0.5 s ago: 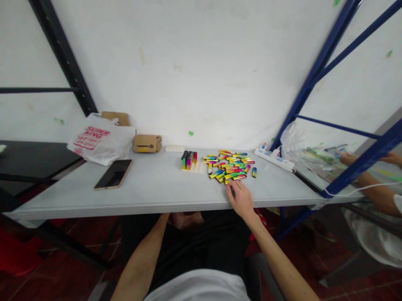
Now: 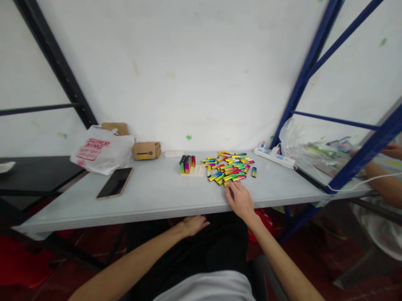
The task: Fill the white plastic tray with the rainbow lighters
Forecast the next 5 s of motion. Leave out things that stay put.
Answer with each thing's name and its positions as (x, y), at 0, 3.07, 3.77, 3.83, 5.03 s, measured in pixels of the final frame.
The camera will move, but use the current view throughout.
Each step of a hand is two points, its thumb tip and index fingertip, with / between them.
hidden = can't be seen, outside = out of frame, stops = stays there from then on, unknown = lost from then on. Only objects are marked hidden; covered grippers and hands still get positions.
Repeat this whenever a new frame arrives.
right hand: (228, 190)/(226, 191) (236, 177)/(236, 183) (206, 158)/(207, 157) (205, 153)/(204, 153) (199, 151)/(202, 160)

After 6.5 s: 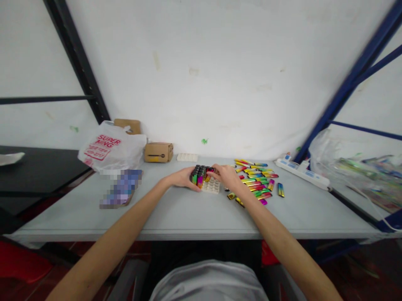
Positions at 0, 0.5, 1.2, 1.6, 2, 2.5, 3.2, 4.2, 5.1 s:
silver and gold rainbow lighter: hidden (221, 171) (223, 169) (225, 169) (225, 168) (226, 169) (218, 171) (209, 175) (207, 175)
right hand: (207, 173)/(211, 172) (217, 175)/(220, 175) (221, 172)/(221, 172) (219, 169)/(221, 169) (223, 162)/(221, 169) (223, 164)/(230, 174) (218, 166)/(221, 173) (209, 176)/(211, 178) (213, 172)/(217, 176)

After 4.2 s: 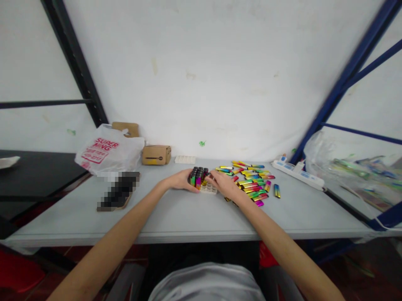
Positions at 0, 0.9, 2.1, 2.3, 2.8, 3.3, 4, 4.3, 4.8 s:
red and gold rainbow lighter: hidden hidden (227, 169) (227, 171) (225, 173) (213, 178) (208, 180) (205, 180) (205, 180)
right hand: (207, 179)/(209, 180) (211, 174)/(215, 178) (227, 161)/(226, 170) (222, 166)/(227, 176) (217, 170)/(221, 177) (211, 176)/(216, 183) (205, 182)/(209, 184) (203, 184)/(211, 188) unknown

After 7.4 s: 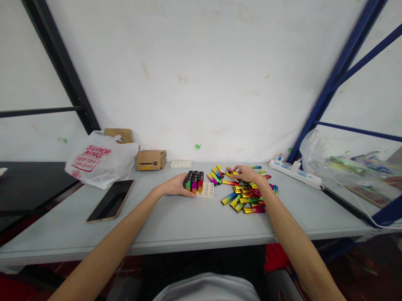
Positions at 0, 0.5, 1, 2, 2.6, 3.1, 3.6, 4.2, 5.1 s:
silver and gold rainbow lighter: (234, 173) (233, 165) (215, 172) (208, 180) (198, 189) (198, 188) (194, 190) stops
right hand: (232, 177)/(233, 173) (234, 164)/(231, 161) (216, 161)/(214, 171) (204, 175)/(208, 182) (199, 187)/(207, 190) (196, 188)/(205, 188) (221, 173)/(217, 169) (216, 176)/(220, 179) (219, 163)/(218, 165)

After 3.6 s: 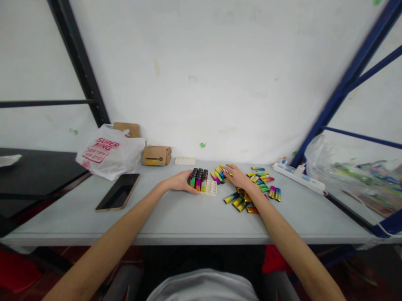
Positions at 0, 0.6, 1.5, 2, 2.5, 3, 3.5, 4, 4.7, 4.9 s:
blue and gold rainbow lighter: (225, 172) (223, 171) (225, 167) (223, 172) (221, 175) (215, 175) (212, 176) stops
right hand: (224, 172)/(221, 168) (219, 175)/(223, 178) (224, 162)/(223, 164) (221, 163)/(223, 175) (220, 165)/(218, 178) (212, 173)/(210, 172) (209, 177)/(212, 175) (207, 185)/(211, 183) (218, 179)/(218, 176) (220, 181)/(219, 176)

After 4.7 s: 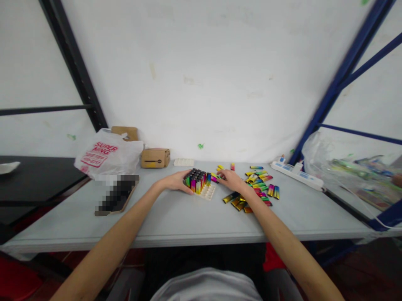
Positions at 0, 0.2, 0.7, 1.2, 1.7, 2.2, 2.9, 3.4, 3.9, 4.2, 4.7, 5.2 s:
green and gold rainbow lighter: (221, 176) (220, 176) (223, 175) (226, 168) (224, 170) (224, 168) (226, 169) (222, 172) (214, 177) (210, 181) stops
right hand: (217, 179)/(216, 176) (218, 181)/(218, 176) (223, 181)/(218, 174) (223, 169)/(222, 164) (222, 165)/(219, 162) (219, 165)/(216, 167) (220, 168)/(224, 175) (215, 170)/(214, 174) (210, 179)/(212, 178) (209, 181)/(212, 178) (209, 180)/(211, 173) (219, 172)/(219, 170)

